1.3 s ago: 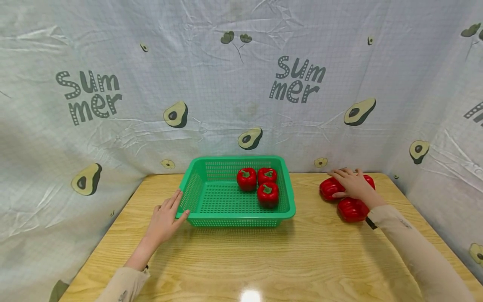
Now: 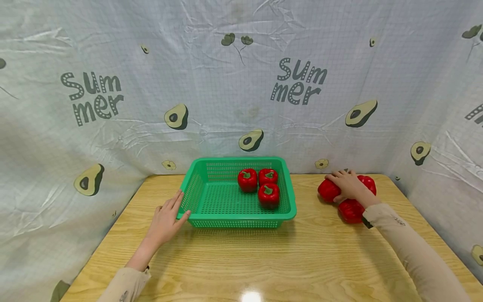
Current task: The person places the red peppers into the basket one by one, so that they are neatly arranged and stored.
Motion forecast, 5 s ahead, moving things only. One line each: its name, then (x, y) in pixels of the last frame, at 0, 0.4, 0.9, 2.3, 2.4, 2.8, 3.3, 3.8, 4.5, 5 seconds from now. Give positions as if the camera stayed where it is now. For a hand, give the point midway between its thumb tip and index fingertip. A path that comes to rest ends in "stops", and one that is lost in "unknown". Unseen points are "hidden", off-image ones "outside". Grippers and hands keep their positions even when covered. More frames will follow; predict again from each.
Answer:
red bell pepper: (329, 190) (329, 190) (326, 189) (316, 188) (313, 188) (300, 188) (273, 189) (252, 184) (244, 182) (246, 186)
right hand: (326, 188) (324, 189) (320, 188) (306, 190) (303, 190) (288, 189) (263, 191) (241, 187) (234, 183) (235, 187)

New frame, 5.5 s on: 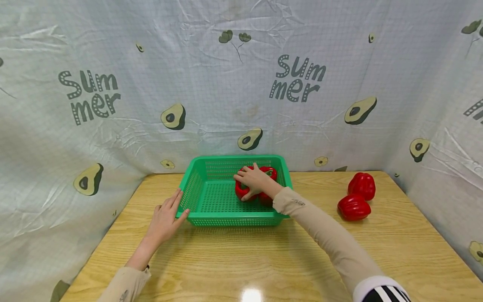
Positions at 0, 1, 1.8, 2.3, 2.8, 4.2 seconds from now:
right hand: (235, 189) (233, 197) (242, 190) (254, 195) (287, 199) (355, 215)

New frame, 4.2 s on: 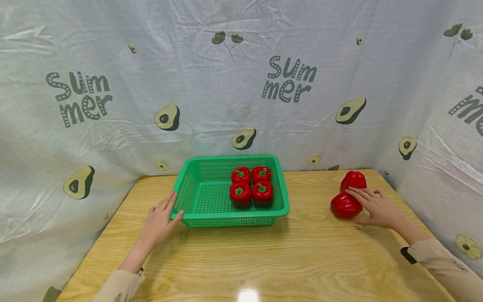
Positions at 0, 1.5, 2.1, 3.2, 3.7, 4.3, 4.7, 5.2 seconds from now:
red bell pepper: (346, 205) (345, 206) (341, 200) (318, 189) (299, 181) (274, 173) (263, 172) (248, 167)
right hand: (347, 208) (342, 208) (336, 201) (309, 192) (289, 183) (264, 177) (253, 174) (238, 168)

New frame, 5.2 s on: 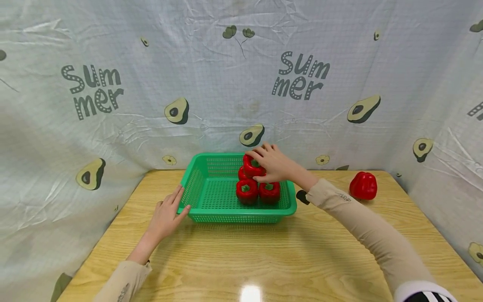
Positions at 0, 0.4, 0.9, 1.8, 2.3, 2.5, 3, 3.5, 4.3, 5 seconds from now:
red bell pepper: (256, 165) (245, 164) (233, 164) (228, 174) stops
right hand: (246, 165) (236, 164) (223, 162) (219, 173) (218, 178) (219, 177) (219, 176) (220, 172) (236, 176) (283, 188)

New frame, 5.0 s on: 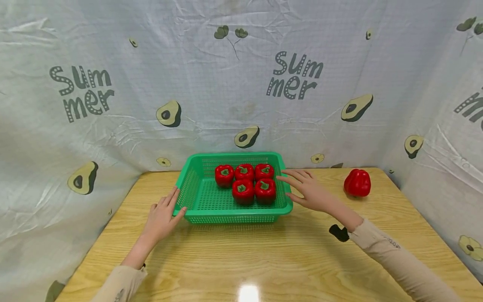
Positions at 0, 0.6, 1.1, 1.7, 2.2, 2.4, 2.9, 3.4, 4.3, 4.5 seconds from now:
red bell pepper: (358, 183) (358, 183) (358, 183) (357, 183) (361, 181) (362, 183) (364, 185) (351, 190) (321, 185) (311, 184)
right hand: (279, 187) (326, 192) (353, 193) (350, 187) (356, 186) (357, 188) (357, 191) (346, 194) (313, 186) (305, 184)

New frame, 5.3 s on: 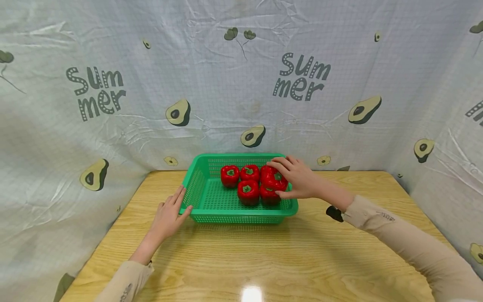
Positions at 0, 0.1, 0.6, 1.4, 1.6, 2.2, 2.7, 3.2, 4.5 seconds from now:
red bell pepper: (275, 178) (270, 178) (247, 173) (230, 177) (228, 178) (227, 184) stops
right hand: (268, 178) (263, 178) (240, 173) (221, 177) (220, 179) (219, 184) unknown

